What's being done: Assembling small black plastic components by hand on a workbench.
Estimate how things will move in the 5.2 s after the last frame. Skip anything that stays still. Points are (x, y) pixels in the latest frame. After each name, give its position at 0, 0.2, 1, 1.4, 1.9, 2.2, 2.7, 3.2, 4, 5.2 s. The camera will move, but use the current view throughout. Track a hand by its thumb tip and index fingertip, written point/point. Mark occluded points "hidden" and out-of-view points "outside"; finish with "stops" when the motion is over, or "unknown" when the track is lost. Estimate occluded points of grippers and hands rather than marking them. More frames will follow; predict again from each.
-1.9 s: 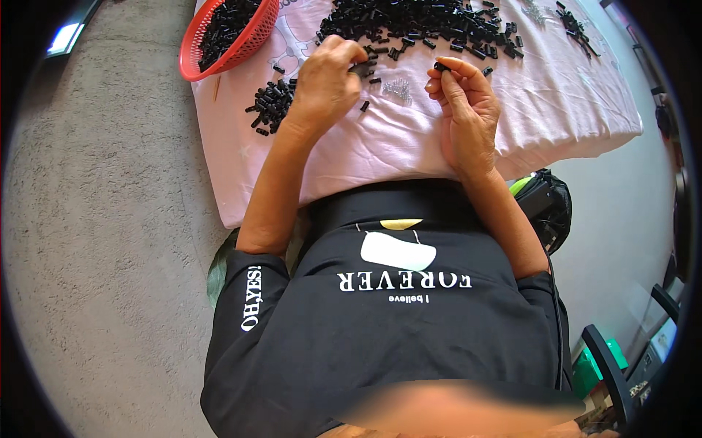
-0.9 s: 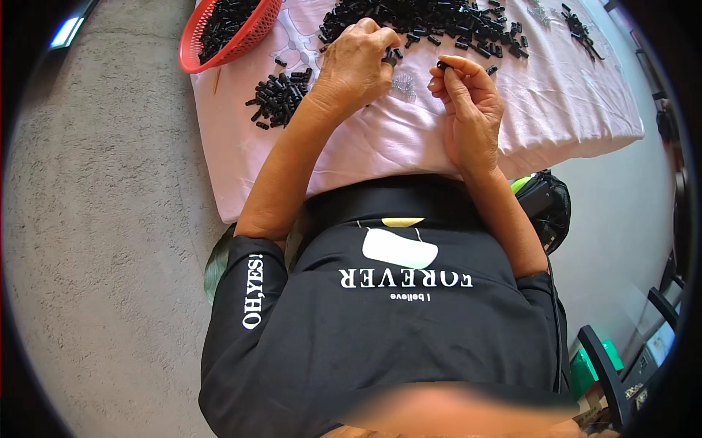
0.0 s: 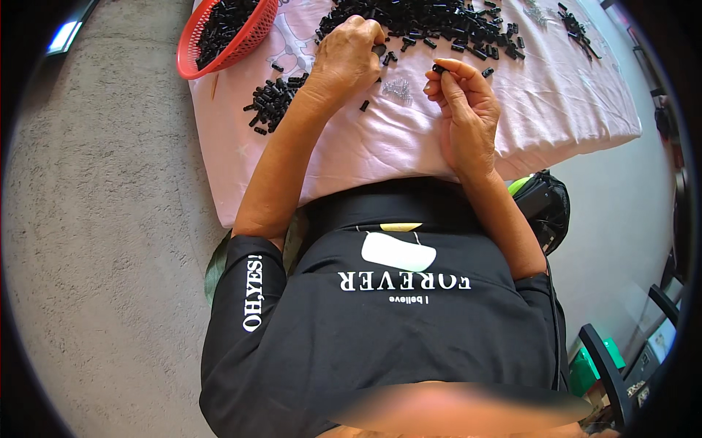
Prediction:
black plastic sleeve: (439, 69) (441, 67) (451, 57) (447, 55) (445, 54) (443, 55) (435, 69) (435, 70) (435, 69) (424, 72)
left hand: (370, 47)/(378, 37) (374, 50)/(383, 40) (355, 55)/(373, 41) (338, 62)/(351, 51) (366, 59)/(385, 48) (392, 60)/(404, 51) (353, 71)/(362, 65) (358, 109)/(359, 98) (370, 88)/(380, 80) (401, 74)/(407, 64)
right hand: (446, 74)/(438, 63) (448, 73)/(440, 62) (458, 71)/(453, 49) (458, 74)/(451, 48) (457, 74)/(450, 46) (454, 72)/(447, 48) (440, 76)/(435, 61) (442, 75)/(436, 66) (444, 74)/(436, 65) (431, 75)/(422, 65)

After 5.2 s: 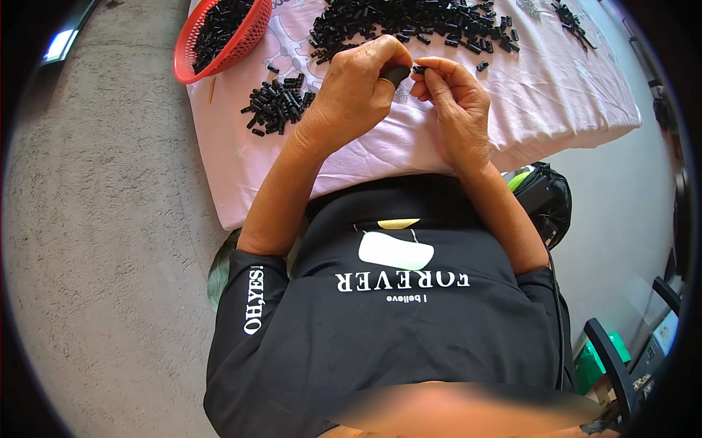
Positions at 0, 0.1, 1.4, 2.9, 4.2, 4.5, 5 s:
black plastic plunger: hidden hidden (364, 98) (407, 79) stops
left hand: (395, 72)/(401, 61) (398, 71)/(405, 62) (355, 103)/(358, 93) (390, 89)/(397, 77) (390, 83)/(401, 77) (395, 86)/(402, 78) (392, 89)/(398, 77)

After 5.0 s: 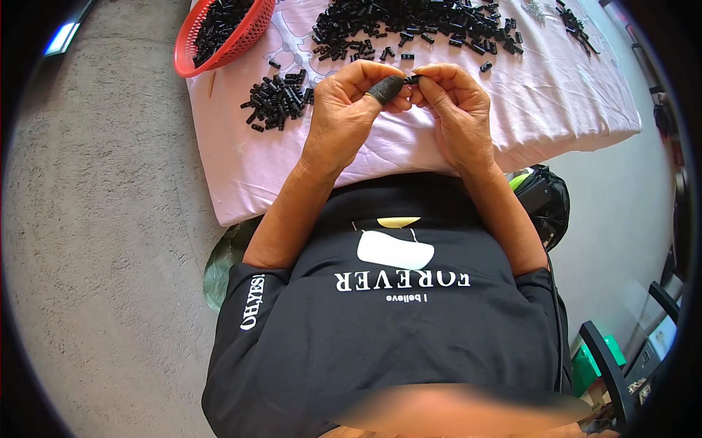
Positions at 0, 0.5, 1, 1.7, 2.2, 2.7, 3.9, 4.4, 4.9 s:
black plastic sleeve: (415, 79) (414, 81) (421, 81) (421, 79) (421, 81) (420, 84) (431, 87) (337, 70) hidden
black plastic plunger: (407, 80) (408, 84) (416, 88) (418, 88) (420, 90) (419, 95) (431, 96) hidden hidden
left hand: (394, 87)/(400, 76) (395, 95)/(402, 83) (409, 101)/(407, 86) (409, 100)/(405, 87) (413, 102)/(409, 88) (407, 103)/(419, 72) (425, 100)/(430, 76) (330, 85)/(336, 61) (307, 86)/(307, 69)
right hand: (423, 82)/(417, 70) (423, 83)/(417, 73) (428, 83)/(421, 69) (431, 80)/(421, 66) (431, 81)/(421, 69) (430, 82)/(418, 63) (439, 85)/(427, 72) (432, 84)/(421, 67) (433, 81)/(419, 70)

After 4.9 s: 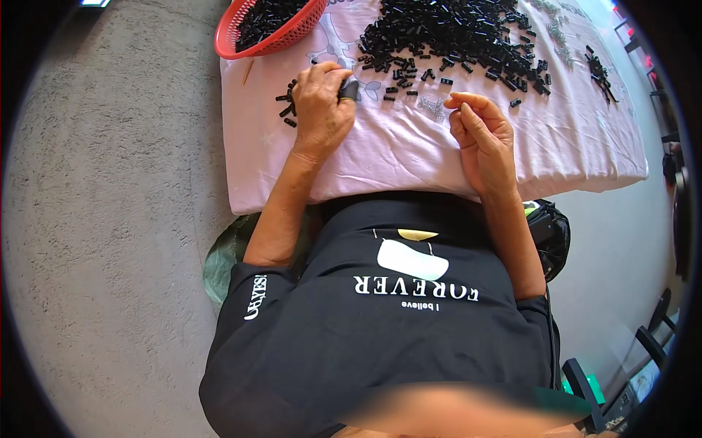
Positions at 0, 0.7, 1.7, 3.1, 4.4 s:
black plastic sleeve: (446, 81) (446, 81) (446, 81) (466, 95) hidden
left hand: (344, 91)/(347, 74) (376, 104)/(386, 94) (421, 78)/(438, 70) (406, 108)/(418, 102) (410, 97)/(428, 92)
right hand: (467, 107)/(456, 95) (488, 104)/(477, 91) (511, 105)/(488, 83) (472, 99)/(470, 92) unknown

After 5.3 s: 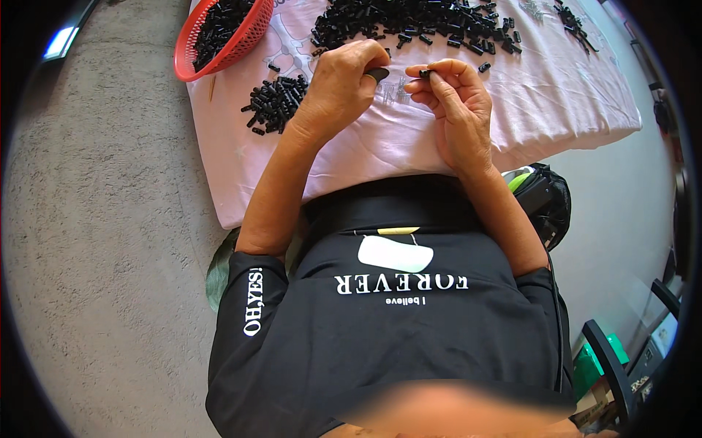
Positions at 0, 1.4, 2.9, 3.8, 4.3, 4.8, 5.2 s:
black plastic sleeve: (426, 73) (407, 83) (409, 82) (407, 86) (405, 92) (408, 94) (410, 99)
black plastic plunger: hidden hidden (392, 87) (398, 90) (400, 97) (404, 104) (408, 108)
left hand: (362, 74)/(380, 61) (386, 91)/(394, 75) (382, 97)/(383, 83) (386, 100)/(388, 90) (379, 102)/(390, 96) (391, 106)/(406, 82) (382, 109)/(416, 86)
right hand: (437, 74)/(428, 67) (415, 83)/(403, 74) (419, 81)/(409, 73) (416, 86)/(406, 78) (414, 92)/(404, 81) (416, 91)/(406, 76) (417, 94)/(409, 72)

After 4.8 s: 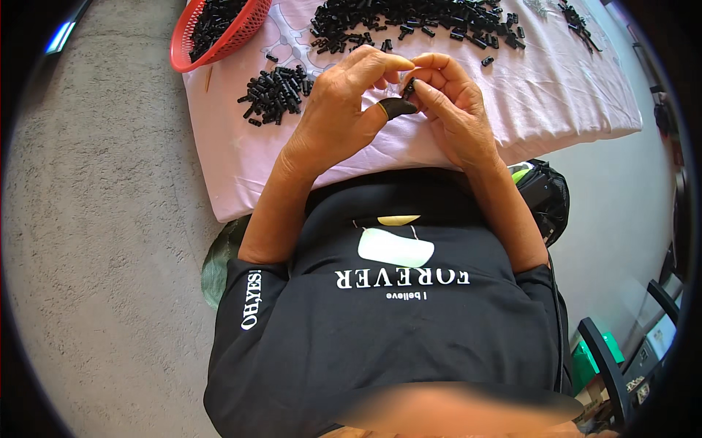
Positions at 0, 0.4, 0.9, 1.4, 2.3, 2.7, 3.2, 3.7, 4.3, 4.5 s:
bunch of black plastic cord locks: (273, 94) (273, 94) (273, 94) (273, 94) (274, 98) (288, 100) (248, 106) (262, 102) stops
left hand: (392, 97)/(408, 73) (383, 100)/(418, 77) (396, 103)/(417, 80) (315, 85)/(313, 68) (297, 87)/(289, 70) (293, 72)/(280, 63) (304, 88)/(296, 75) (334, 79)/(344, 62) (357, 75)/(366, 63) (332, 71)/(344, 56)
right hand: (419, 83)/(408, 67) (419, 85)/(411, 63) (422, 91)/(410, 65) (424, 78)/(408, 58) (427, 77)/(410, 62) (430, 76)/(414, 56) (435, 71)/(423, 48) (442, 73)/(439, 52) (436, 71)/(430, 52) (436, 72)/(429, 52)

